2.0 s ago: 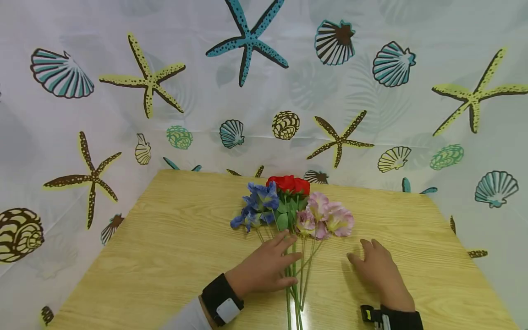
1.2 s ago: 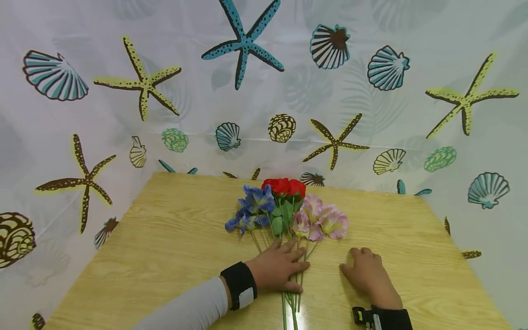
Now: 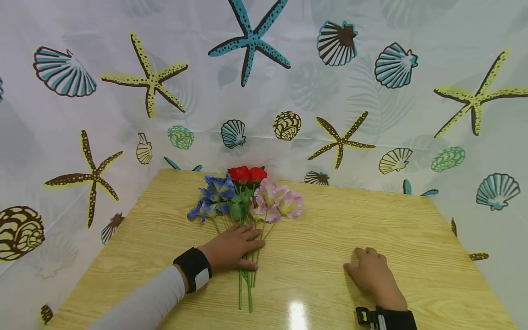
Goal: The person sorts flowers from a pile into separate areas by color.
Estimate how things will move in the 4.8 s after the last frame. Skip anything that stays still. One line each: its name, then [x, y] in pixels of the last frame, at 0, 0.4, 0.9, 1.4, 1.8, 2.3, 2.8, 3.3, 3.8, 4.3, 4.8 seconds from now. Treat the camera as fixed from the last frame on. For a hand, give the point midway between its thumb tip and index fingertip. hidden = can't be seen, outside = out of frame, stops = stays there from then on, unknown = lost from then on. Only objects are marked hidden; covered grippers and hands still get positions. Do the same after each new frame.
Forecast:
bunch of mixed artificial flowers: [243, 204] [224, 202] [201, 199] [190, 197] stops
pink artificial iris: [267, 197] [250, 194] [227, 188] [218, 185] [220, 186] [220, 186] [224, 186] [222, 192] [237, 177] [247, 176] [257, 176]
pink artificial iris: [259, 212] [241, 209] [219, 202] [211, 198] [219, 197] stops
left hand: [263, 251] [244, 247] [224, 239] [215, 236] [216, 236] [229, 218] [219, 220] [221, 221] [235, 219] [245, 221] [257, 223]

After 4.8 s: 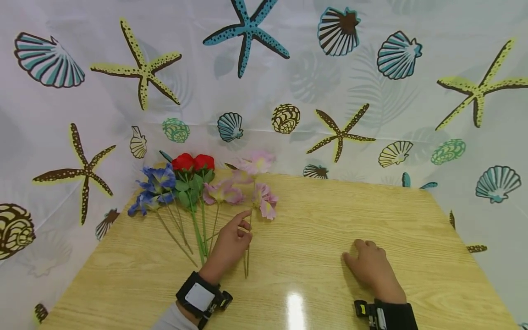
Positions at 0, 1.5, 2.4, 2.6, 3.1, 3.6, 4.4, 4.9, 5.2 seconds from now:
pink artificial iris: [255, 171] [301, 195] [304, 197] [307, 196] [326, 193] [378, 196] [418, 205] [413, 213] [407, 216]
left hand: [254, 219] [293, 253] [283, 245] [268, 234] [251, 228] [234, 226] [206, 220] [201, 234] [197, 236]
right hand: [346, 244] [297, 223] [300, 223] [304, 223] [323, 222] [377, 221] [421, 230] [419, 235] [414, 239]

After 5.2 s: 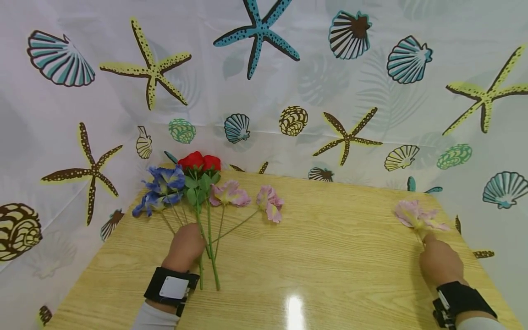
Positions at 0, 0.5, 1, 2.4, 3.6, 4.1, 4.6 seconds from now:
red artificial rose: [195, 193] [199, 191] [204, 186] [276, 190] [306, 196] [304, 195] [309, 197]
left hand: [204, 238] [204, 229] [208, 223] [269, 236] [290, 255] [293, 257] [282, 244]
right hand: [420, 242] [418, 240] [417, 236] [355, 217] [295, 226] [296, 229] [301, 228]

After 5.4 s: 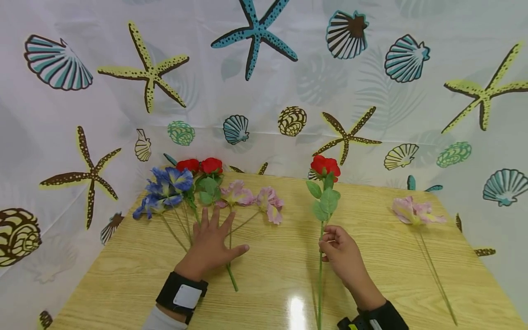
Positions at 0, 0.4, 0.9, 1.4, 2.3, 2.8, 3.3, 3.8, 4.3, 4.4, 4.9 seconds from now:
red artificial rose: [324, 204] [354, 208] [365, 218] stops
blue artificial iris: [162, 182] [162, 182] [162, 182] [162, 182] [160, 185] [164, 182] [173, 172] [175, 164] [198, 154] [210, 152] [261, 159]
left hand: [243, 225] [236, 224] [223, 223] [208, 217] [190, 235] [182, 227] [179, 225] [180, 218] [203, 210] [214, 210] [256, 223]
right hand: [320, 231] [350, 232] [368, 239] [370, 239] [387, 227] [387, 228] [385, 228] [383, 228] [378, 228] [377, 228] [366, 225]

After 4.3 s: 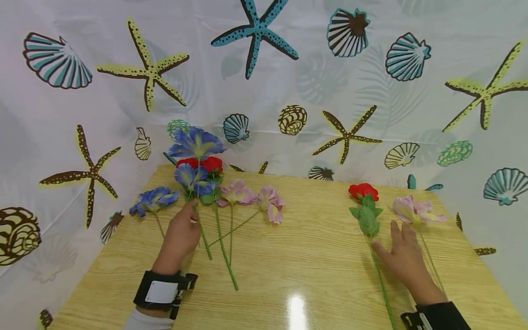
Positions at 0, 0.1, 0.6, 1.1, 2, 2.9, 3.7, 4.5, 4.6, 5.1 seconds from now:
blue artificial iris: [198, 153] [210, 151] [261, 158] [291, 170] [318, 187] [321, 187] [335, 188] [333, 198] [331, 200] [317, 205]
left hand: [203, 209] [214, 209] [257, 223] [277, 238] [296, 263] [291, 250] [238, 224] [242, 227] [243, 229] [238, 233]
right hand: [379, 228] [377, 227] [366, 224] [339, 221] [299, 223] [305, 222] [323, 219] [331, 226] stops

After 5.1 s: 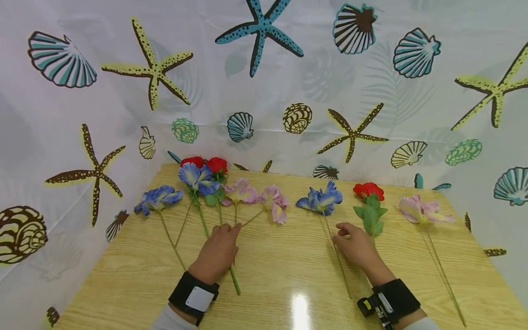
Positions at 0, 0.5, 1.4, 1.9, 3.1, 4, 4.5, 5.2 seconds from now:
pink artificial iris: [239, 195] [239, 196] [238, 197] [237, 195] [259, 177] [301, 192] [310, 197] [314, 198]
left hand: [242, 233] [239, 232] [234, 238] [229, 234] [257, 225] [292, 248] [296, 255] [290, 246]
right hand: [333, 227] [334, 225] [340, 218] [340, 219] [338, 213] [300, 220] [297, 222] [302, 222]

